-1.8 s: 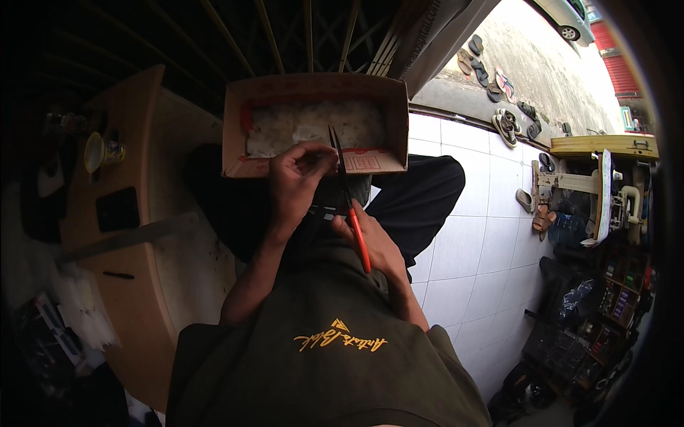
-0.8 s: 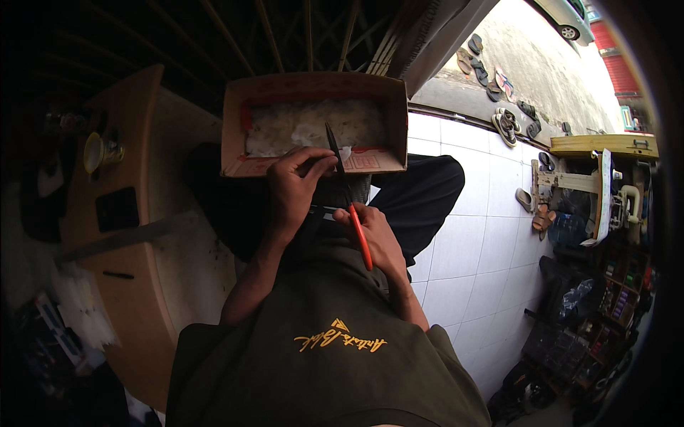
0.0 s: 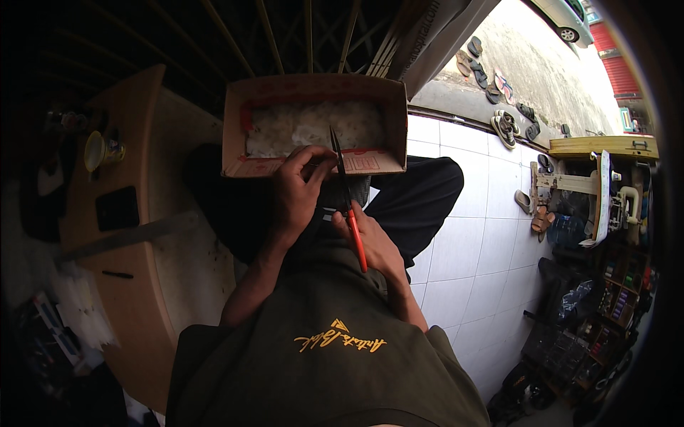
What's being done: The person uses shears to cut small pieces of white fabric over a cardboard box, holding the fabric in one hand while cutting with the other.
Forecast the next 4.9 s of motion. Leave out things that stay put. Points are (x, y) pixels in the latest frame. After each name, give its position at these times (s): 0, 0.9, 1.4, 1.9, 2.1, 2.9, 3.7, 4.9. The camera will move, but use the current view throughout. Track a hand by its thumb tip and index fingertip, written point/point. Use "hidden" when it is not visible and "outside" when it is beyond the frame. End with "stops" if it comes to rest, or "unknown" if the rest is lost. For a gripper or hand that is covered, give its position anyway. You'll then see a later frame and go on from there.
small white fabric scrap: (333, 157) (327, 151) (327, 158) (299, 133) hidden hidden hidden hidden
left hand: (331, 162)/(331, 155) (323, 153)/(322, 145) (329, 162)/(323, 150) (293, 134)/(292, 129) (267, 124)/(267, 119) (250, 149)/(257, 136) (270, 137)/(273, 130) (275, 147)/(283, 129)
right hand: (333, 215)/(347, 214) (333, 217)/(349, 233) (327, 222)/(345, 221) (334, 217)/(344, 233) (333, 222)/(339, 225) (332, 219)/(339, 225) (336, 217)/(341, 221) (338, 218)/(344, 221)

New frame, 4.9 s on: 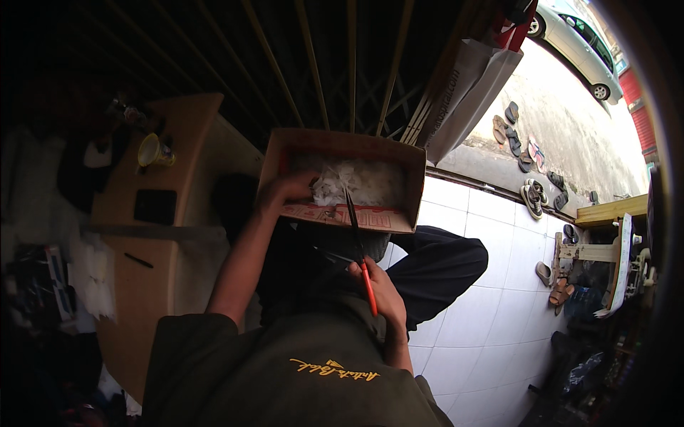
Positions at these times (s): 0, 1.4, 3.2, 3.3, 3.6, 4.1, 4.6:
small white fabric strip: hidden (311, 176) (340, 196) (342, 196) (355, 209) (344, 200) (347, 205)
left hand: (310, 192)/(320, 176) (310, 174)/(309, 167) (337, 198)/(339, 193) (338, 198)/(341, 193) (349, 209)/(352, 203) (339, 202)/(343, 193) (342, 203)/(345, 196)

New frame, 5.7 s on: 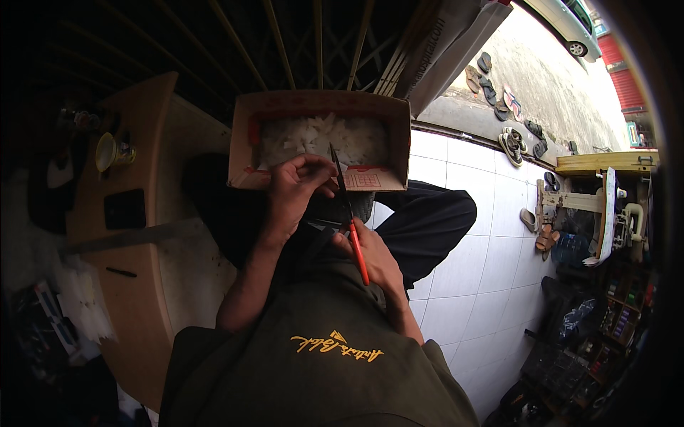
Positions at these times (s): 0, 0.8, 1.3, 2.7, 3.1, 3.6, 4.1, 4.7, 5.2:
small white fabric scrap: hidden hidden (310, 147) (331, 168) (334, 181) (333, 179) (333, 180) hidden hidden
left hand: (331, 168)/(332, 164) (316, 138)/(309, 125) (313, 153)/(307, 143) (327, 171)/(327, 165) (329, 181)/(329, 176) (330, 180)/(330, 175) (333, 177)/(328, 167) unknown
right hand: (332, 235)/(347, 229) (339, 229)/(344, 232) (337, 228)/(347, 230) (334, 234)/(346, 231) (335, 228)/(349, 236) (329, 238)/(345, 229) (332, 232)/(345, 231) (343, 232)/(346, 242) (344, 227)/(344, 239)

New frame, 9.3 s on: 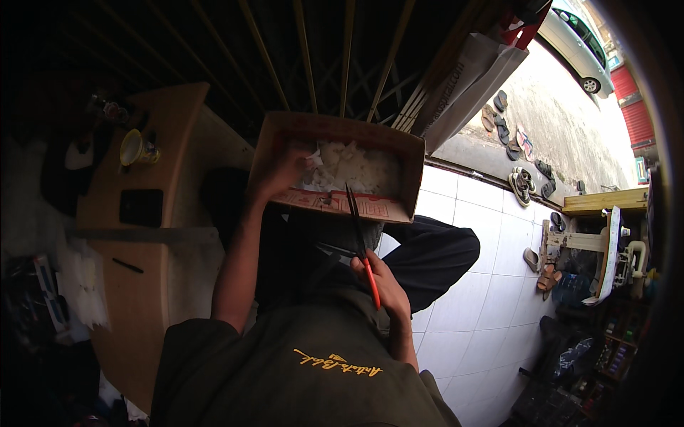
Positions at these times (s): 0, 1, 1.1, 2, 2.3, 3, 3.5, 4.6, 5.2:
larger white fabric piece: hidden hidden hidden (301, 162) (301, 169) (344, 185) (354, 198) (340, 170) (367, 190)
left hand: (310, 162)/(312, 151) (297, 153)/(298, 145) (298, 152)/(299, 144) (290, 165)/(291, 153) (294, 161)/(291, 157) (333, 187)/(333, 180) (341, 198)/(341, 195) (325, 170)/(327, 166) (351, 196)/(350, 190)

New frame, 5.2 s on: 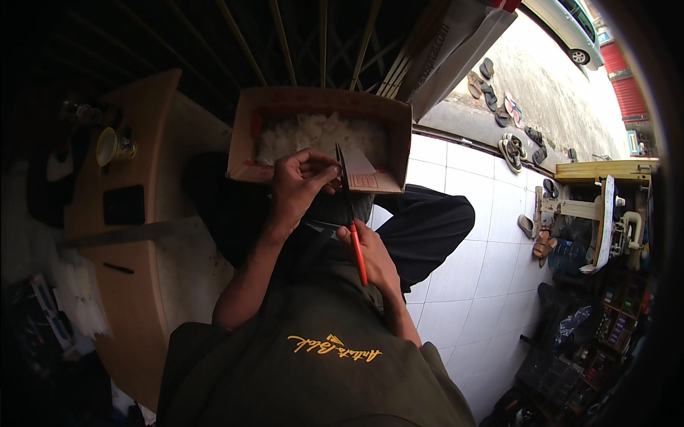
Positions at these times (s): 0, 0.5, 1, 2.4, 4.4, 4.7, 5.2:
orange-handled shears: (352, 219) (352, 218) (355, 219) (353, 216) (350, 214) (353, 199) (353, 202)
larger white fabric piece: (354, 161) (324, 144) (350, 160) (335, 149) (331, 168) (337, 175) (336, 165)
left hand: (337, 169)/(335, 162) (320, 154)/(315, 150) (334, 168)/(330, 159) (332, 158)/(329, 154) (333, 157)/(333, 156) (337, 163)/(338, 162) (338, 157)/(337, 154)
right hand: (337, 229)/(350, 235) (338, 227)/(356, 243) (339, 234)/(347, 229) (338, 225)/(356, 244) (329, 233)/(349, 240) (329, 212)/(348, 230) (341, 215)/(340, 228)

